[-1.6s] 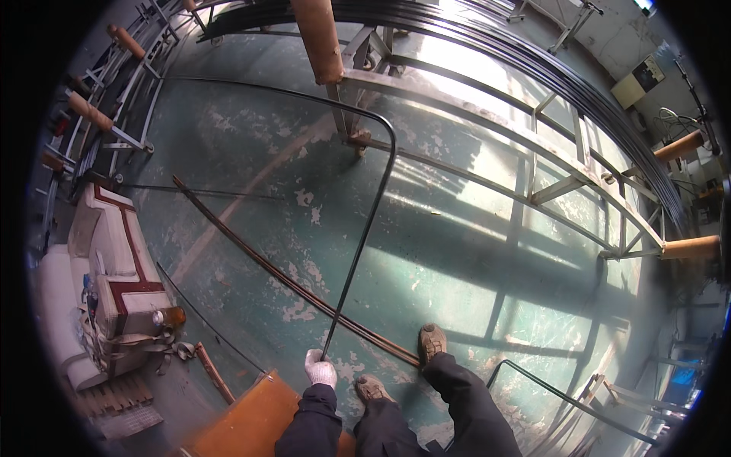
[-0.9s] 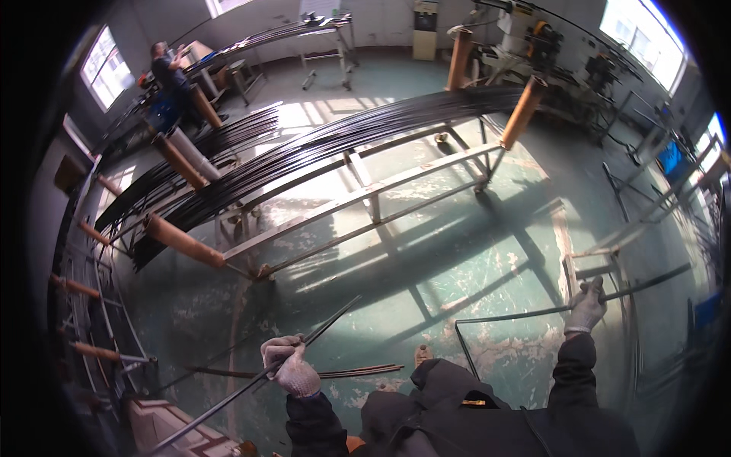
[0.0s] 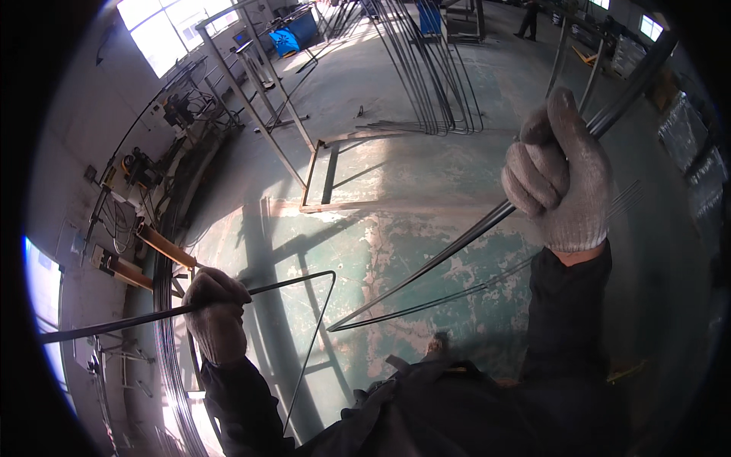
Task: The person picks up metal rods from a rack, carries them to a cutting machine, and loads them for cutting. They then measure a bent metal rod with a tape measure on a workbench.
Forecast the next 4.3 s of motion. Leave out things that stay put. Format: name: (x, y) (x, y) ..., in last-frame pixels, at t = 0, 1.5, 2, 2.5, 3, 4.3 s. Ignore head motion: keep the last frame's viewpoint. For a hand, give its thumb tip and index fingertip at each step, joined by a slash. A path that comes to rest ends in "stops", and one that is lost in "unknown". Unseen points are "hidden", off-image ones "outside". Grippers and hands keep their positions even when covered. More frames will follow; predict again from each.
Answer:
bent black metal rod: (188, 308) (596, 132) (644, 172) (685, 169) (722, 199) hidden
bunch of bent black metal rods: (503, 210) (651, 201) (708, 192) hidden hidden hidden
left hand: (234, 305)/(230, 309) (601, 161)/(603, 158) (652, 197)/(657, 196) (693, 225)/(695, 223) (708, 237)/(707, 236) (684, 151)/(683, 152)
right hand: (570, 92)/(540, 135) (666, 174)/(664, 181) (707, 188)/(701, 172) unknown

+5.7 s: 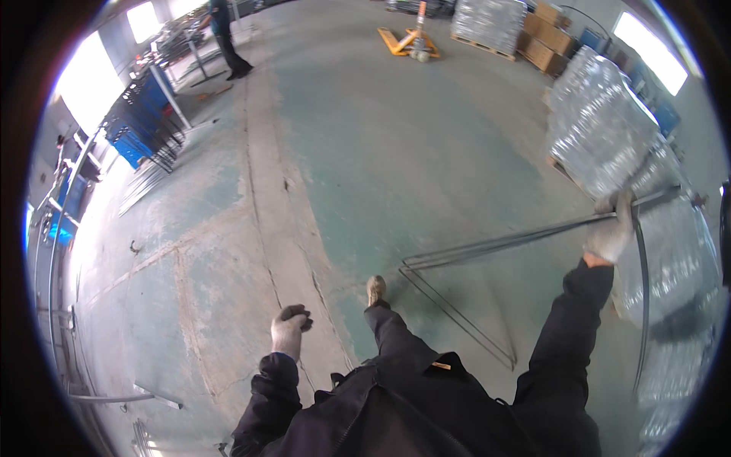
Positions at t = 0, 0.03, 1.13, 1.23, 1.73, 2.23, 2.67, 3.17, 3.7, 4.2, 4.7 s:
bent black metal rod: (531, 236) (524, 225) (368, 51) (361, 44) (335, 13) (325, 7) (321, 1) outside outside outside outside
bunch of bent black metal rods: (531, 235) (524, 223) (368, 51) (361, 44) (335, 13) (325, 7) (321, 1) outside outside outside outside
left hand: (302, 324)/(304, 315) (300, 312)/(301, 304) (258, 104)/(259, 105) (258, 106)/(259, 107) (259, 102)/(259, 103) (265, 43)/(266, 45) (269, 47)/(270, 49) (278, 23)/(278, 25) (279, 20)/(280, 22) (278, 11)/(278, 13) (274, 10)/(274, 12)
right hand: (632, 199)/(626, 208) (613, 181)/(609, 190) (404, 22)/(409, 23) (392, 19)/(396, 20) outside/(352, 0) outside outside outside outside outside outside

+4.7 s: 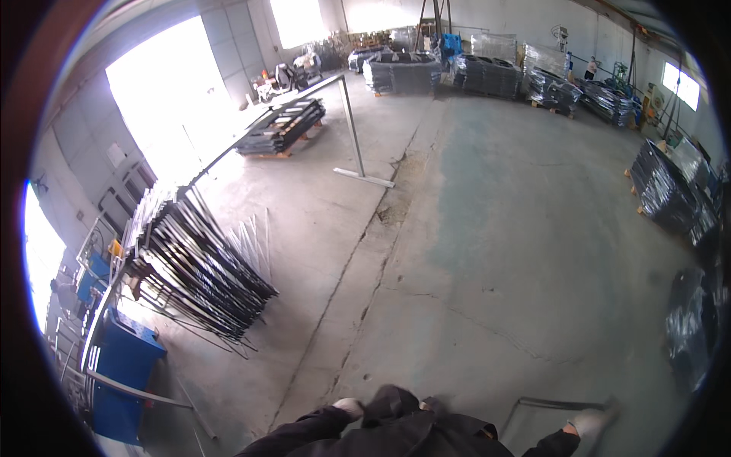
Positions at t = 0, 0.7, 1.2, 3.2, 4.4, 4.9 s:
bent black metal rod: (562, 404) (520, 191) (486, 107) (356, 32) (331, 41) (327, 42)
bunch of bent black metal rods: (562, 404) (520, 191) (486, 107) (357, 33) (331, 41) (327, 42)
left hand: (361, 409)/(362, 408) (406, 181)/(405, 182) (408, 180)/(407, 185) (342, 35)/(347, 35) (326, 40)/(326, 40) (325, 40)/(325, 40)
right hand: (617, 409)/(620, 400) (566, 174)/(564, 179) (512, 92)/(508, 96) (383, 22)/(381, 23) (350, 37)/(350, 38) (336, 45)/(338, 42)

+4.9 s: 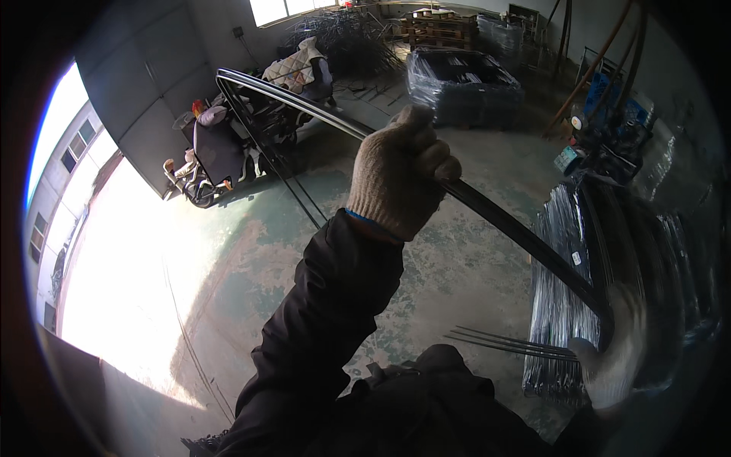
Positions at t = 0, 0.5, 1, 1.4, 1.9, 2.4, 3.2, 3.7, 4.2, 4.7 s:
bent black metal rod: (463, 192) (398, 28) (363, 12) (371, 11) (365, 6) (357, 2) (346, 3) (337, 14) stops
bunch of bent black metal rods: (463, 192) (398, 28) (363, 12) (371, 11) (365, 6) (357, 2) (346, 3) (338, 14) stops
left hand: (419, 116)/(425, 117) (398, 15)/(398, 18) (379, 6)/(378, 7) (380, 6)/(378, 8) (371, 6)/(372, 7) (361, 0)/(361, 1) (349, 2)/(349, 3) (338, 21)/(339, 23) (325, 65)/(325, 67) (335, 65)/(335, 66)
right hand: (577, 337)/(616, 293) (530, 138)/(540, 126) (428, 81)/(431, 86) (403, 70)/(408, 75) (382, 41)/(386, 49) (367, 30)/(371, 36) (358, 24)/(359, 28) (346, 21)/(347, 22) (357, 21)/(359, 20) (350, 24)/(350, 18)

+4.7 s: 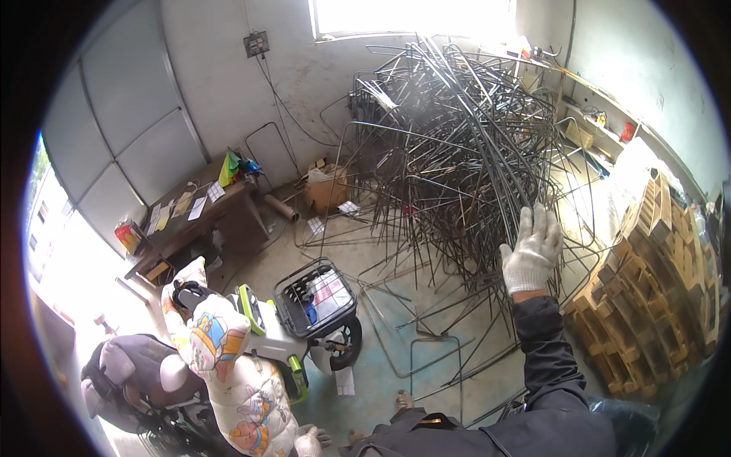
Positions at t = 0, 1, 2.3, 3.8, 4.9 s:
left hand: (316, 427)/(317, 426) outside unknown
right hand: (507, 245)/(530, 207) outside/(340, 455) outside unknown

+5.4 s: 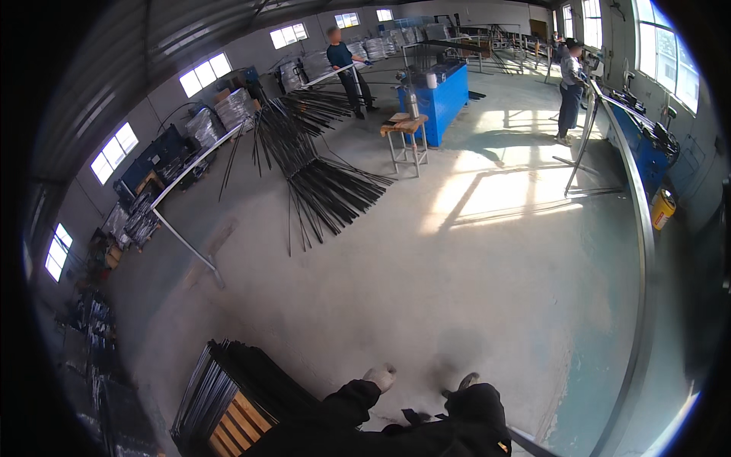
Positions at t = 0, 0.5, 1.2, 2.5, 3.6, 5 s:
left hand: (393, 372)/(392, 371) (418, 309)/(416, 312) (458, 153)/(457, 156) (487, 104)/(485, 107) (498, 81)/(497, 82) (519, 68)/(519, 70)
right hand: (498, 453)/(497, 456) (541, 252)/(542, 255) (535, 228)/(536, 237) (532, 123)/(532, 125) (532, 95)/(534, 97) (540, 61)/(541, 62)

